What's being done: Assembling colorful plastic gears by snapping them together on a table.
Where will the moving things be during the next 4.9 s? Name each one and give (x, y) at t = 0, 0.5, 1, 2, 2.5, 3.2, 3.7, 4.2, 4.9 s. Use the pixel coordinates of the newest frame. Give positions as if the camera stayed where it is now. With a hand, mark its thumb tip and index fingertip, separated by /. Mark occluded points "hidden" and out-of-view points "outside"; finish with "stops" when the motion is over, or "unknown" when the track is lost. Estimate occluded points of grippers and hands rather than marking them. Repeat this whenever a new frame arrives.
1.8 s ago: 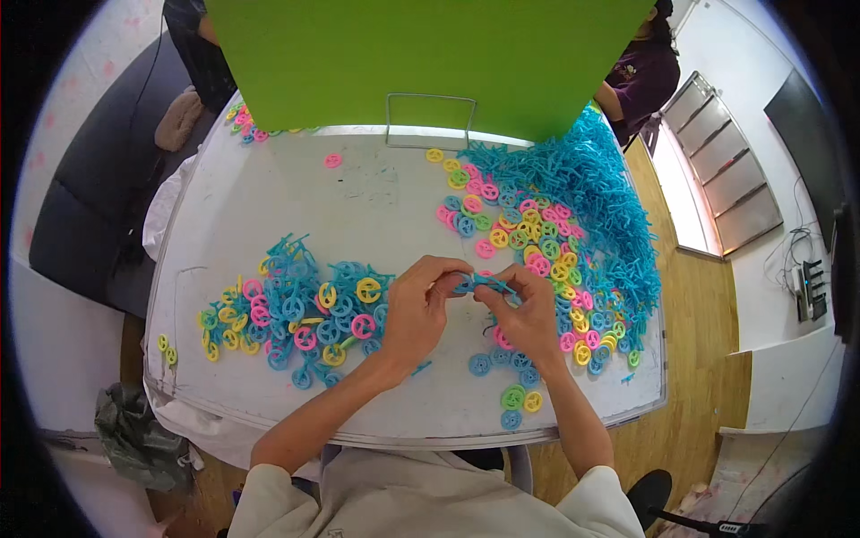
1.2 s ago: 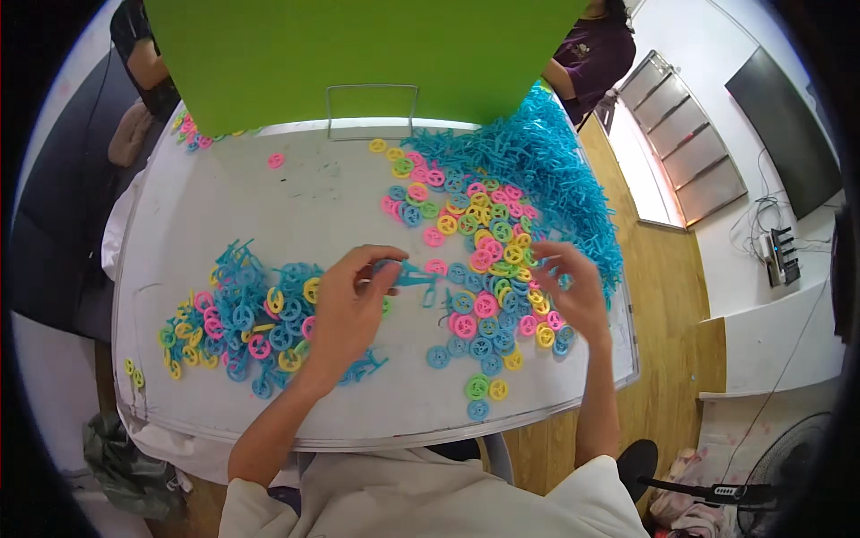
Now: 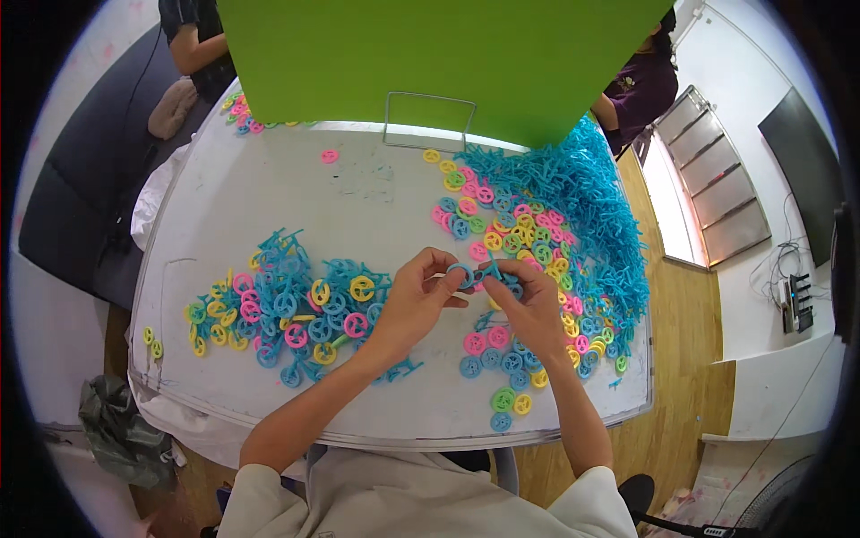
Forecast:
teal plastic toy frame: (493, 273) (484, 281) (486, 280) (482, 289) (473, 286) hidden hidden hidden hidden
blue plastic wheel: (511, 288) (495, 303) (481, 318) (464, 316) (457, 308) hidden hidden hidden hidden
teal plastic toy frame: hidden hidden hidden hidden hidden hidden (605, 278) (562, 260) (486, 298)
blue plastic wheel: hidden hidden hidden hidden hidden hidden hidden (490, 258) (456, 284)
left hand: (463, 270)/(460, 267) (450, 278)/(450, 275) (453, 276)/(448, 271) (450, 277)/(463, 265) (449, 272)/(458, 262) (381, 274)/(395, 268) (465, 290)/(476, 276) (484, 268)/(490, 251) (451, 276)/(451, 275)
right hand: (485, 283)/(485, 265) (468, 292)/(470, 281) (469, 287)/(479, 260) (470, 292)/(472, 284) (469, 284)/(471, 277) (599, 270)/(599, 256) (599, 272)/(608, 267) (549, 268)/(548, 258) (491, 303)/(478, 288)

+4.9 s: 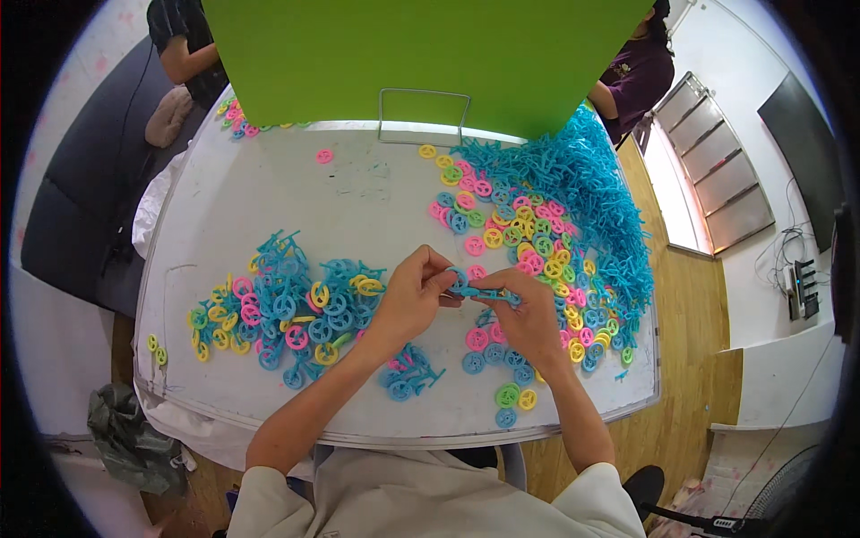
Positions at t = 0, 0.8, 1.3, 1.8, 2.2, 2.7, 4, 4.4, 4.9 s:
teal plastic toy frame: (486, 293) (497, 276) (494, 278) (505, 268) (568, 250) (551, 260) (499, 278) stops
blue plastic wheel: (456, 280) (472, 280) (467, 278) (482, 282) (520, 278) (560, 274) (512, 289) hidden hidden
blue plastic wheel: hidden hidden hidden hidden hidden (504, 273) (470, 278) stops
left hand: (450, 272)/(450, 272) (447, 279)/(470, 268) (453, 271)/(465, 266) (483, 281)/(487, 269) (510, 284)/(520, 270) (502, 277)/(499, 262) (467, 274)/(466, 273) (468, 273)/(464, 273) (460, 278)/(458, 274)
right hand: (492, 298)/(478, 283) (488, 281)/(483, 285) (487, 281)/(490, 278) (515, 294)/(505, 260) (562, 256)/(552, 245) (539, 265)/(537, 250) (489, 285)/(489, 272) (483, 290)/(487, 272) (481, 287)/(485, 274)

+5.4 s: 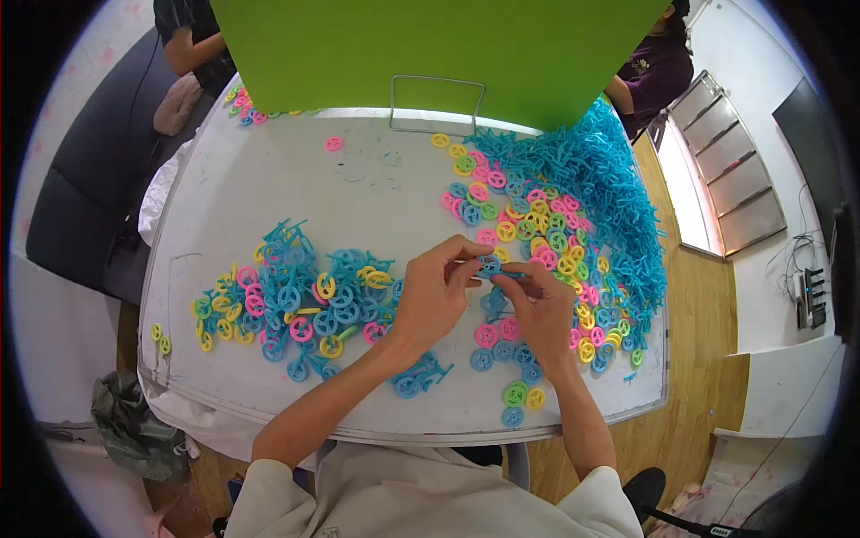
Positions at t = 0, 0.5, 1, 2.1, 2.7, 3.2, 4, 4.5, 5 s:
teal plastic toy frame: hidden hidden hidden (624, 273) (594, 251) (506, 262) (514, 268) stops
yellow plastic wheel: (500, 254) (500, 254) (500, 254) (500, 254) (485, 259) (471, 263) (485, 264) (491, 270) (483, 270)
left hand: (474, 262)/(489, 252) (480, 261)/(487, 249) (479, 265)/(483, 253) (367, 270)/(374, 266) (488, 272)/(501, 257) (481, 259)/(483, 267) (481, 263)/(492, 251) (474, 268)/(489, 255) (471, 265)/(480, 259)
right hand: (503, 281)/(505, 264) (504, 271)/(505, 271) (497, 274)/(498, 274) (621, 276)/(625, 265) (607, 244)/(595, 233) (534, 258)/(515, 247) (500, 275)/(500, 272) (508, 275)/(502, 277) (501, 277)/(505, 275)

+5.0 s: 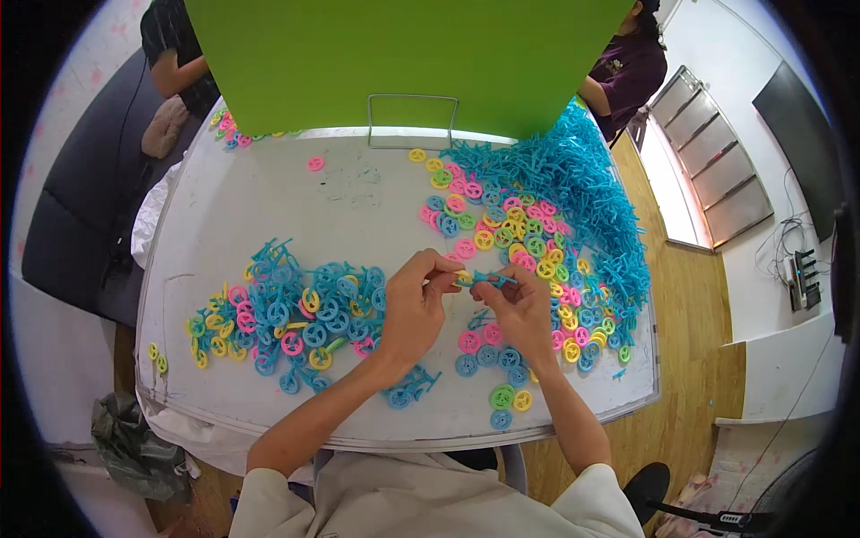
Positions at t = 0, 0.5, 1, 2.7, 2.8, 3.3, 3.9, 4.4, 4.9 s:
teal plastic toy frame: (490, 280) (515, 264) (538, 257) (486, 287) (486, 287) (481, 294) (476, 296) (473, 294) (474, 288)
yellow plastic wheel: (462, 278) (509, 288) hidden (479, 307) (479, 307) (472, 317) (468, 320) (462, 316) (452, 310)
yellow plastic wheel: (484, 239) (484, 239) hidden (471, 268) (472, 268) (468, 274) (468, 275) (462, 277) (464, 267)
left hand: (450, 274)/(458, 268) (488, 291)/(490, 273) (491, 253)/(487, 236) (468, 264)/(476, 252) (466, 264)/(476, 251) (460, 268)/(474, 257) (458, 268)/(473, 259) (450, 264)/(463, 262) (453, 256)/(465, 254)
right hand: (481, 284)/(485, 282) (521, 257)/(515, 240) (540, 251)/(527, 242) (488, 283)/(489, 266) (488, 282)/(489, 267) (483, 284)/(484, 279) (480, 284)/(484, 281) (479, 292)/(478, 275) (471, 303)/(475, 276)

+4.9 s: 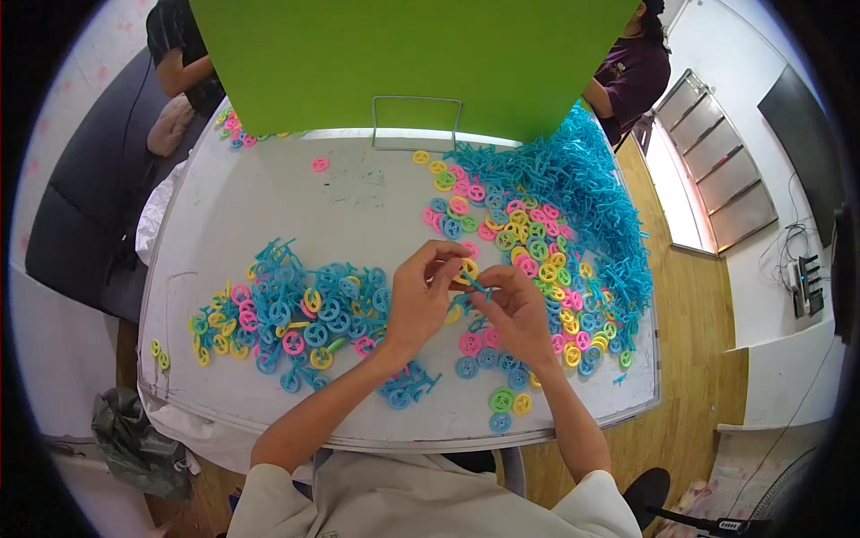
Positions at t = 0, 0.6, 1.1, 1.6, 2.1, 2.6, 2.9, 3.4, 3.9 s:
teal plastic toy frame: (474, 291) (447, 298) hidden hidden hidden hidden hidden hidden hidden
teal plastic toy frame: hidden hidden (610, 287) (610, 286) (538, 266) (484, 295) (482, 282) (482, 272) (462, 277)
pink plastic wheel: hidden hidden (453, 266) (453, 266) (457, 271) (454, 282) (458, 302) (447, 290) (443, 292)
pile of assembled wheeled toys: (285, 316) (285, 316) (294, 314) (279, 302) stops
left hand: (454, 259)/(466, 257) (440, 287)/(455, 272) (424, 355)/(431, 319) (389, 330)/(397, 305) (460, 272)/(454, 256) (460, 285)/(460, 276) (455, 303)/(467, 297) (450, 288)/(451, 280) (448, 287)/(441, 282)
right hand: (472, 306)/(476, 279) (488, 310)/(482, 288) (603, 291)/(611, 277) (608, 287)/(613, 274) (527, 277)/(537, 243) (471, 302)/(469, 284) (480, 286)/(465, 278) (480, 287)/(483, 261) (465, 294)/(470, 284)

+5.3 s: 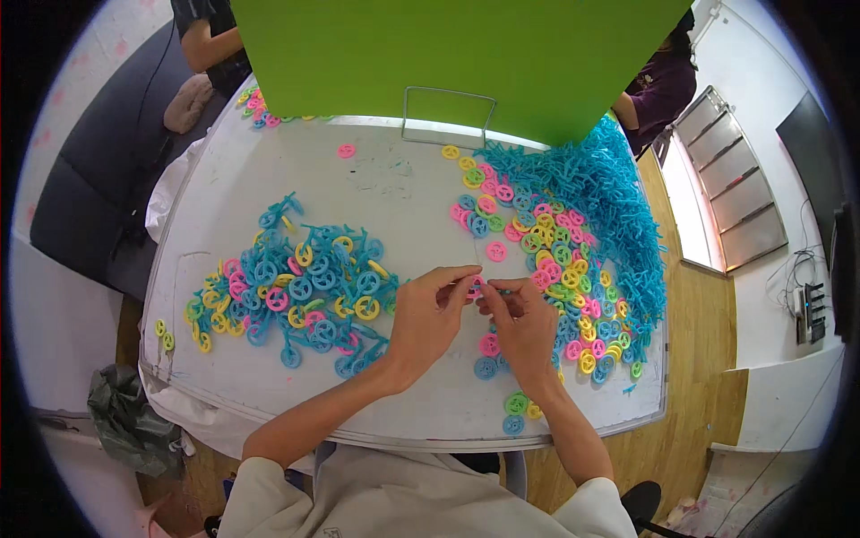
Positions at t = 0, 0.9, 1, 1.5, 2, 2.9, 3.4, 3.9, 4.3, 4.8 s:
teal plastic toy frame: (500, 292) (522, 285) (539, 275) (523, 293) (515, 293) (515, 284) (517, 283) (518, 286) (449, 303) hidden
pink plastic wheel: (476, 288) (502, 298) (522, 294) hidden hidden (514, 310) (516, 311) (529, 305) (443, 325) (385, 321)
pink plastic wheel: (496, 252) (496, 252) (496, 252) (494, 275) (486, 283) (486, 281) (494, 283) (487, 284) (427, 284) hidden
left hand: (468, 281)/(476, 268) (489, 296)/(498, 278) (488, 271)/(493, 252) (494, 272)/(487, 268) (487, 279)/(481, 278) (481, 278)/(482, 274) (482, 281)/(492, 272) (479, 277)/(487, 275) (432, 280)/(442, 273) (493, 302)/(502, 287)
right hand: (489, 292)/(495, 289) (521, 274)/(524, 264) (529, 273)/(532, 259) (506, 297)/(516, 258) (500, 296)/(510, 266) (496, 292)/(497, 288) (511, 283)/(502, 292) (501, 287)/(507, 287) (552, 291)/(554, 276) (630, 291)/(636, 288)

